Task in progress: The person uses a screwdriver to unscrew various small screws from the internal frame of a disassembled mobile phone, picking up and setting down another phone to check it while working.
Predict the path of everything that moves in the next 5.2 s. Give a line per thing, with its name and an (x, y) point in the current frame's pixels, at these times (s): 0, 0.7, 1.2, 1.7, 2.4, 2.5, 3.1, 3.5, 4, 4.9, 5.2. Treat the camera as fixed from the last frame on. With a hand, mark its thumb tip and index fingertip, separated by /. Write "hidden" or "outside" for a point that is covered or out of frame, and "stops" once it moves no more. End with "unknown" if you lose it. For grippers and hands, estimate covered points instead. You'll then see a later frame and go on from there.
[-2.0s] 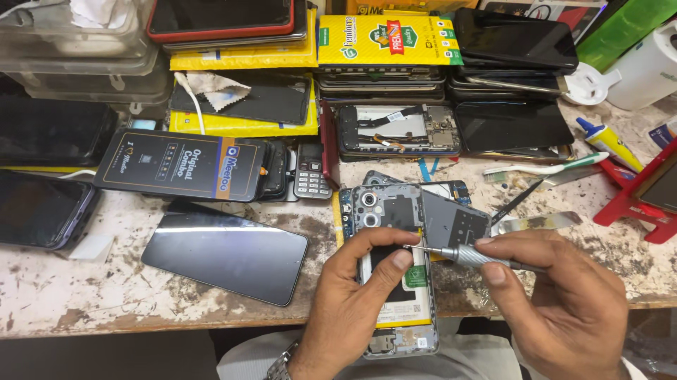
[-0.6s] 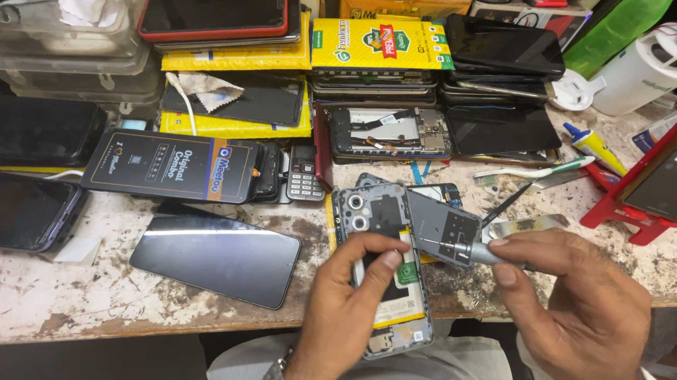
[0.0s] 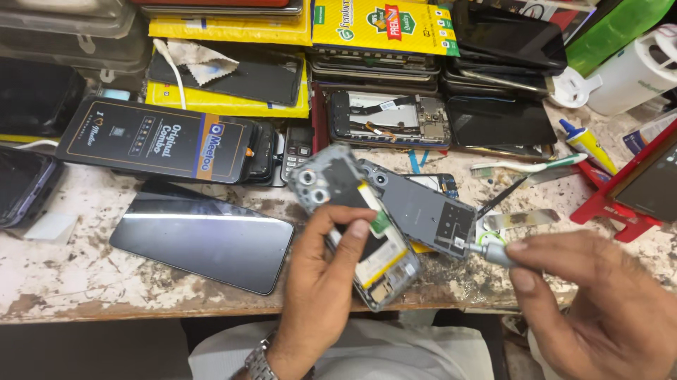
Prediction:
opened smartphone with exposed battery: (354, 227) (331, 207) (333, 208) (338, 211) (388, 254) (391, 255) (392, 260) stops
silver precision screwdriver: (501, 254) (445, 261) (440, 260) (451, 259) (469, 220) (465, 214) (451, 198) (447, 197) (441, 194) (431, 183) (435, 186)
left hand: (364, 230)/(375, 225) (344, 219)/(356, 210) (347, 221)/(358, 210) (351, 222)/(361, 213) (391, 262)/(396, 261) (394, 263)/(399, 262) (397, 271)/(404, 270) (398, 272)/(405, 272) (399, 273)/(404, 270) (398, 269)/(400, 265) (396, 266)/(398, 263)
right hand: (513, 259)/(523, 245) (455, 274)/(452, 257) (450, 279)/(443, 254) (465, 276)/(465, 256) (484, 233)/(490, 213) (479, 230)/(486, 208) (462, 216)/(466, 195) (458, 218)/(460, 196) (458, 216)/(453, 181) (449, 209)/(456, 165) (441, 202)/(458, 173)

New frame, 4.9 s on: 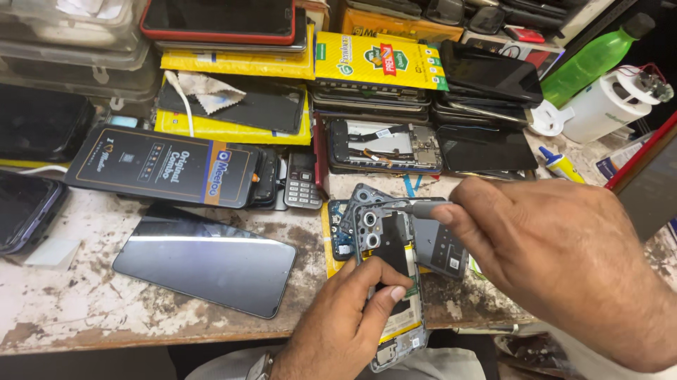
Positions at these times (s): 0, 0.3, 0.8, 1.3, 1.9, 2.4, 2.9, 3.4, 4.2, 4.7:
opened smartphone with exposed battery: (389, 283) (390, 284) (387, 283) (389, 285) (383, 283) (382, 283) (382, 283) (391, 294) (375, 288) (360, 273)
silver precision screwdriver: (427, 210) (431, 212) (427, 206) (422, 205) (469, 298) (457, 295) (461, 292) (460, 248) (507, 258) (498, 262)
left hand: (396, 292)/(397, 288) (394, 289)/(395, 286) (392, 287)/(395, 285) (391, 286)/(394, 284) (388, 277)/(392, 279) (387, 278)/(393, 277) (392, 279)/(402, 268) (397, 293)/(411, 266) (382, 276)/(368, 228) (354, 263)/(357, 210)
right hand: (444, 234)/(450, 194) (437, 228)/(451, 201) (438, 227)/(453, 204) (423, 222)/(439, 200) (481, 305)/(490, 288) (467, 300)/(475, 286) (469, 299)/(479, 286) (472, 268)/(477, 247) (518, 268)/(530, 253) (511, 276)/(521, 260)

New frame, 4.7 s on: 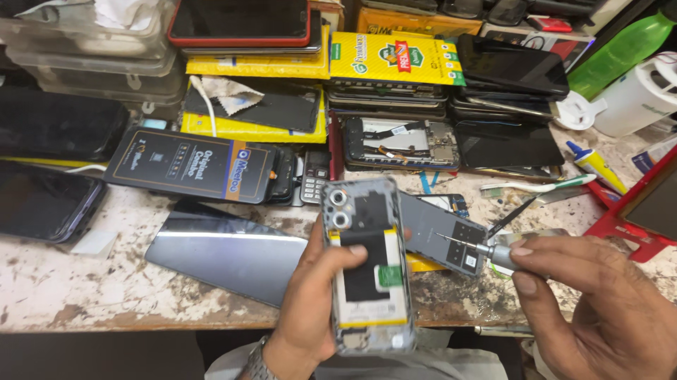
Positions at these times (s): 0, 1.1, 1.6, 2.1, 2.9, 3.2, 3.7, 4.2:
opened smartphone with exposed battery: (368, 266) (359, 238) (362, 241) (360, 240) (362, 238) (362, 238) (362, 240) (359, 244)
silver precision screwdriver: (506, 256) (460, 314) (455, 315) (463, 317) (468, 301) (464, 303) (450, 313) (448, 308)
left hand: (361, 256)/(366, 205) (304, 198)/(370, 177) (309, 203)/(357, 167) (308, 202)/(359, 167) (305, 203)/(353, 160) (308, 203)/(358, 163) (315, 207)/(364, 175) (310, 209)/(362, 180)
right hand: (519, 270)/(529, 254) (470, 326)/(471, 312) (462, 333)/(464, 316) (473, 325)/(478, 308) (481, 304)/(478, 288) (476, 307)/(478, 290) (459, 341)/(453, 304) (468, 339)/(468, 299)

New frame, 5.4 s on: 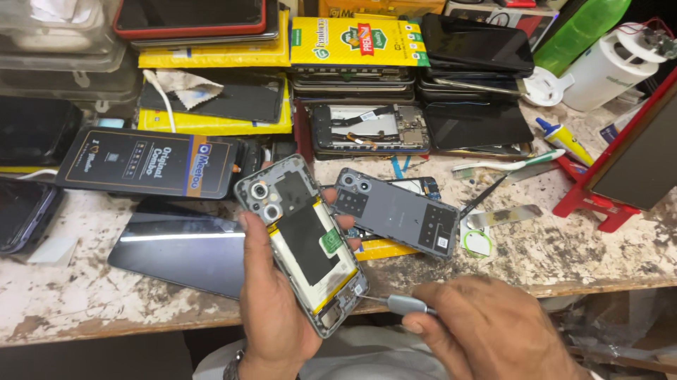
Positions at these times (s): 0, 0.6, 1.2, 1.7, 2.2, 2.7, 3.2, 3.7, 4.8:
opened smartphone with exposed battery: (303, 245) (310, 245) (323, 261) (345, 272) (379, 285) (377, 290) (384, 298) (390, 301) (374, 299)
silver precision screwdriver: (406, 305) (398, 304) (454, 225) (466, 229) (455, 260) (583, 227) (458, 311) (430, 308) (567, 245)
left hand: (241, 218)/(311, 186) (249, 215)/(321, 189) (305, 219)/(304, 188) (353, 239)/(352, 218) (391, 252)/(395, 247) (394, 262)/(397, 258) (401, 275)/(400, 264) (405, 281)/(406, 273) (390, 275)/(393, 271)
right hand: (413, 333)/(418, 295) (406, 330)/(404, 301) (460, 233)/(466, 221) (468, 239)/(474, 225) (464, 261)/(479, 250) (619, 211)/(568, 224) (427, 280)/(421, 257) (428, 286)/(426, 267) (552, 232)/(528, 243)

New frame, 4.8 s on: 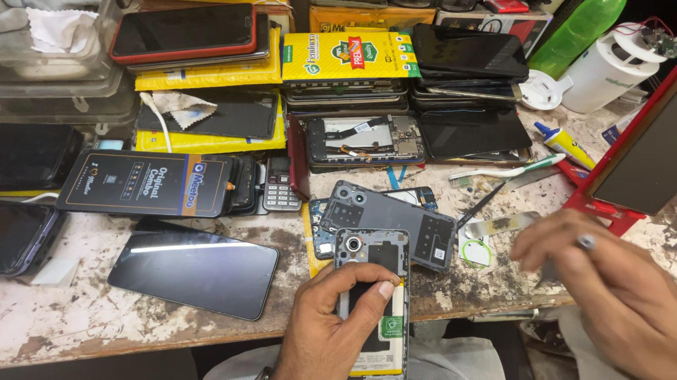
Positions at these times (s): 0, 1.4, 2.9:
opened smartphone with exposed battery: (371, 315) (372, 316) (328, 292)
silver precision screwdriver: (566, 256) (459, 290) (442, 252)
left hand: (387, 290)/(390, 286) (389, 292)/(390, 285) (264, 243)/(324, 195)
right hand: (550, 244)/(527, 254) (468, 298)/(494, 286) (456, 263)/(483, 250)

